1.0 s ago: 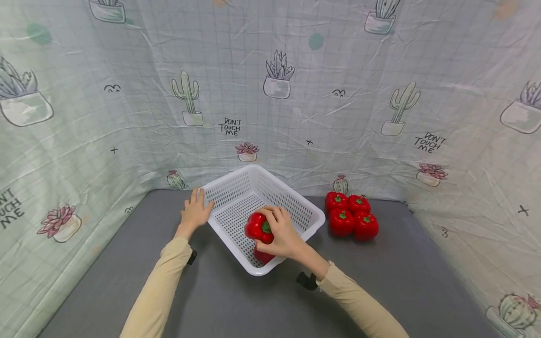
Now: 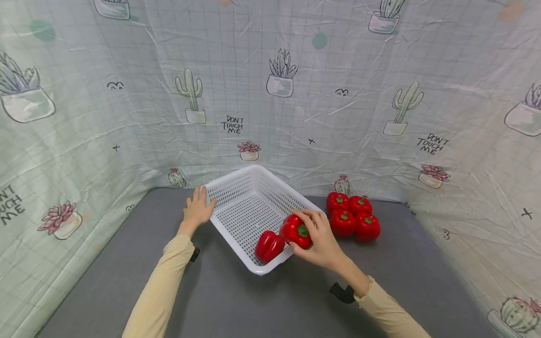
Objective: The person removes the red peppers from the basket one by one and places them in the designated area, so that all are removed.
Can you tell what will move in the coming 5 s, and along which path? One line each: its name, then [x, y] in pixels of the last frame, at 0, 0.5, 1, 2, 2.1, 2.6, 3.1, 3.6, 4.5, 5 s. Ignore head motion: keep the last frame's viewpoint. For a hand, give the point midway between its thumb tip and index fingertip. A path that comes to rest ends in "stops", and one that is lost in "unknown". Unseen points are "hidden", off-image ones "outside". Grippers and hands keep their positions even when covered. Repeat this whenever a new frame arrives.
red bell pepper: [297, 231] [317, 235] [333, 238] [343, 241] stops
right hand: [291, 230] [312, 232] [328, 238] [338, 243] stops

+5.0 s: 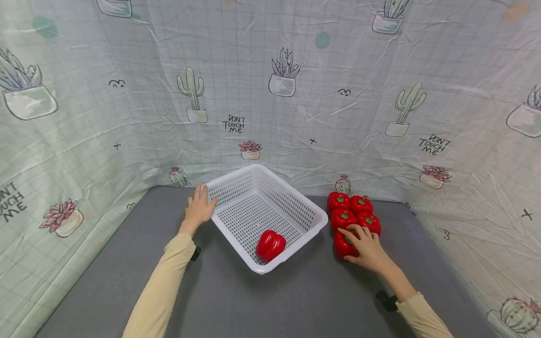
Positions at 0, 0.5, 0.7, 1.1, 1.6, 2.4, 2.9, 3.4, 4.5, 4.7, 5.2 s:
red bell pepper: [270, 245] [270, 245] [270, 245] [270, 245] [270, 245] [270, 245] [270, 245] [268, 244] [266, 243] [266, 241] [265, 233]
right hand: [340, 245] [327, 242] [319, 240] [306, 238] [288, 239] [268, 237] [265, 239] [259, 236] [260, 246] [260, 243] [259, 237]

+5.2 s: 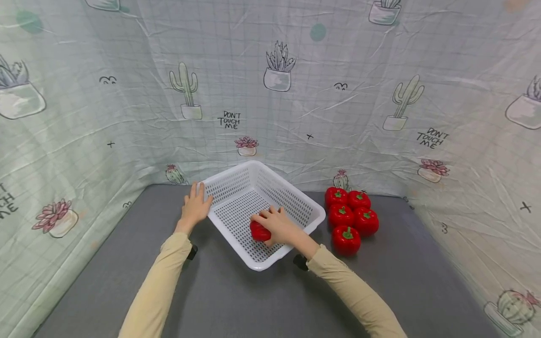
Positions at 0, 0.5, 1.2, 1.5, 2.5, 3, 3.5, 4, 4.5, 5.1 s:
red bell pepper: [262, 230] [267, 222] [277, 223] [288, 221] [331, 232] [350, 237] [371, 241] [378, 242] [378, 242] [373, 243]
right hand: [256, 234] [260, 228] [273, 226] [284, 225] [326, 233] [348, 234] [361, 239] [372, 241] stops

